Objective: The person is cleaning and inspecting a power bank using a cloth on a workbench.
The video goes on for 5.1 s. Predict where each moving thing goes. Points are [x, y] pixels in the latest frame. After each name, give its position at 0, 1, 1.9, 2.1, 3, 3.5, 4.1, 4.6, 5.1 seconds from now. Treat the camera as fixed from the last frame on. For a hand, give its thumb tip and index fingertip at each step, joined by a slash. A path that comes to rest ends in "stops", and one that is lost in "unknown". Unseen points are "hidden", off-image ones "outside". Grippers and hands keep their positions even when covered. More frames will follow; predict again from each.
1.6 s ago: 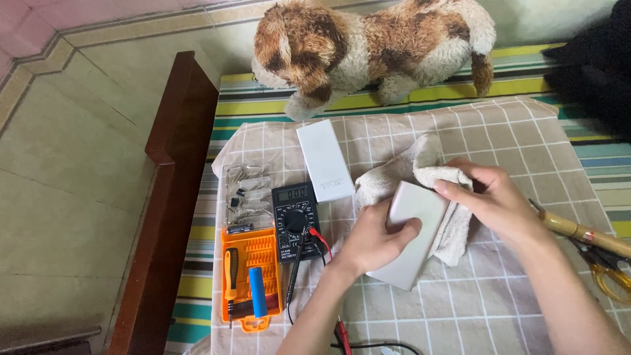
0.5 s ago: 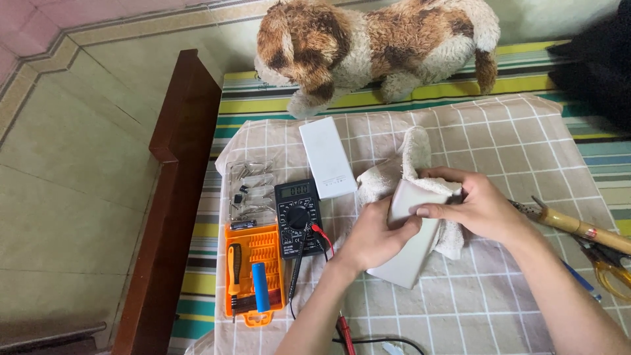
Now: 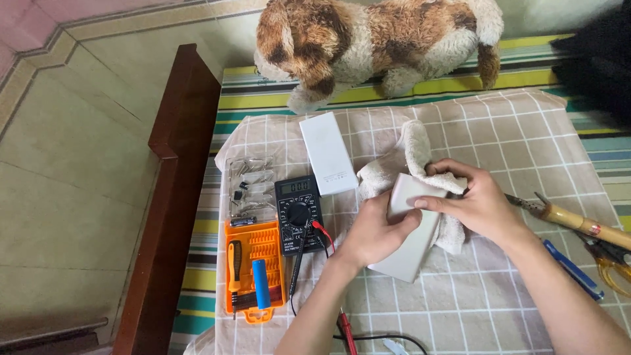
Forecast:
left hand: [415, 214]/[414, 210] [426, 212]/[411, 220] [425, 212]/[410, 221] [423, 213]/[409, 222] [425, 213]/[410, 221] [424, 213]/[411, 222] [426, 207]/[415, 213] [418, 217]/[412, 214] [414, 214]/[413, 206]
right hand: [421, 207]/[424, 177] [409, 196]/[430, 184] [411, 194]/[434, 189] [410, 195]/[426, 180] [413, 205]/[413, 176] [412, 201]/[427, 181] [423, 190]/[430, 183] [430, 240]/[412, 175] [430, 232]/[433, 191]

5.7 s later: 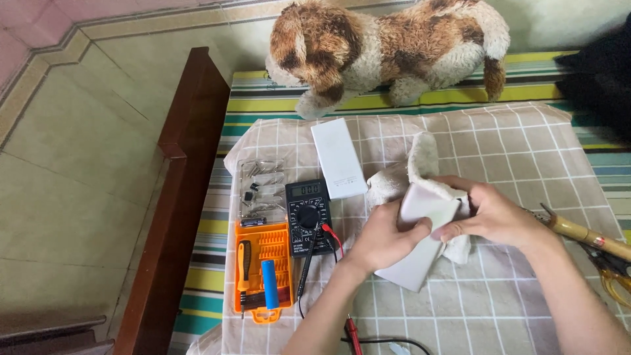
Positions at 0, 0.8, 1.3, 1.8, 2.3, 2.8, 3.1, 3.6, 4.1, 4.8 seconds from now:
left hand: [426, 222]/[422, 219] [426, 221]/[421, 220] [426, 220]/[419, 220] [424, 215]/[424, 211] [425, 218]/[424, 215] [424, 215]/[423, 209] [422, 212]/[419, 206] stops
right hand: [437, 240]/[423, 182] [432, 238]/[413, 176] [436, 234]/[427, 184] [434, 229]/[431, 184] [435, 231]/[423, 182] [431, 228]/[436, 195] [433, 219]/[430, 177] [432, 225]/[436, 189] stops

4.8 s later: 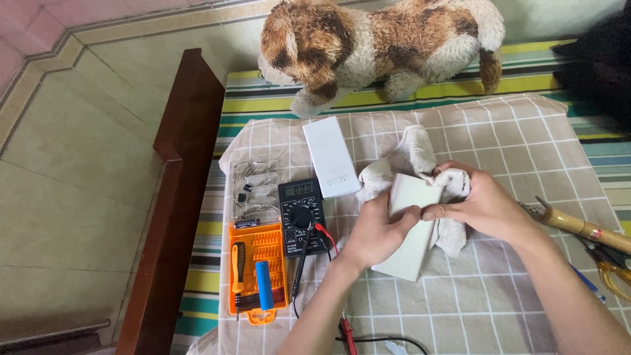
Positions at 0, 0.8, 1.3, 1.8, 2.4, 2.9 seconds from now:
left hand: [415, 210]/[412, 203] [420, 215]/[417, 212] [418, 216]/[416, 214] [419, 215]/[420, 206] [421, 217]/[420, 211] [420, 220]/[415, 220]
right hand: [425, 218]/[430, 183] [427, 224]/[413, 171] [428, 224]/[422, 187] [427, 220]/[433, 190] [426, 225]/[409, 174] [434, 243]/[410, 177]

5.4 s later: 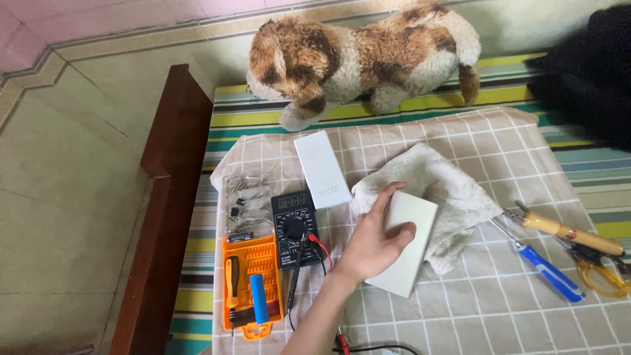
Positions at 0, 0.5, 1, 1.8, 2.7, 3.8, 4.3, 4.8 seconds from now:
off-white cleaning cloth: [437, 194] [437, 194] [437, 194] [394, 187] [394, 192] stops
left hand: [409, 228]/[405, 184] [418, 233]/[402, 209] [417, 233]/[403, 214] [410, 234]/[402, 210] [414, 234]/[400, 216] [413, 231]/[403, 213] [414, 233]/[401, 218] [414, 233]/[401, 219]

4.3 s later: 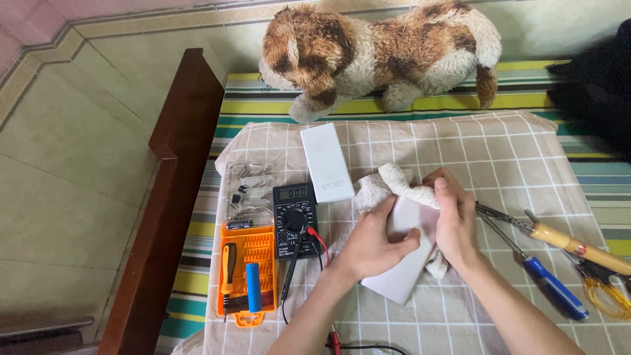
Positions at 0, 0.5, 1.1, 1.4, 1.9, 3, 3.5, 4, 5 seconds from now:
off-white cleaning cloth: [398, 189] [398, 191] [401, 189] [405, 188] [401, 188] [407, 193] [397, 192] [408, 190] [411, 195]
right hand: [437, 181]/[416, 195] [447, 178]/[422, 191] [457, 180]/[434, 196] [469, 181]/[440, 196] [442, 176]/[420, 193] [477, 179]/[443, 196] [421, 192]/[404, 194] [455, 178]/[433, 196] [431, 252]/[416, 189]

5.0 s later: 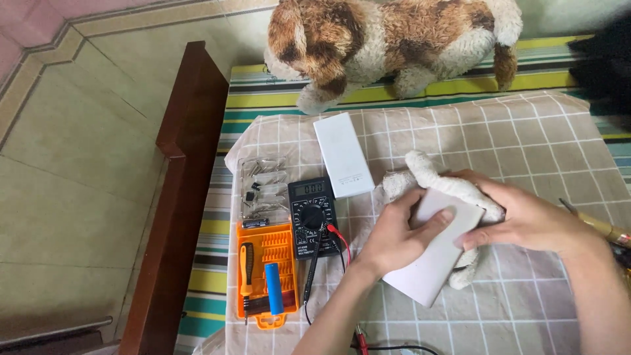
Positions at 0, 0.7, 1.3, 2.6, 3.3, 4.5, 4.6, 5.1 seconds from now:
off-white cleaning cloth: [438, 185] [442, 188] [451, 190] [454, 194] [443, 196] [466, 191] [470, 191] [443, 194]
left hand: [449, 214]/[440, 205] [450, 212]/[434, 209] [443, 203]/[432, 195] [447, 209]/[431, 210] [453, 216]/[439, 206] [457, 223]/[447, 209] [460, 226]/[448, 220] [457, 222]/[442, 206]
right hand: [461, 246]/[441, 178] [460, 245]/[450, 188] [453, 236]/[467, 202] [459, 238]/[454, 197] [461, 249]/[439, 196] [471, 188]/[463, 169] [476, 184]/[472, 174] [453, 248]/[435, 195]

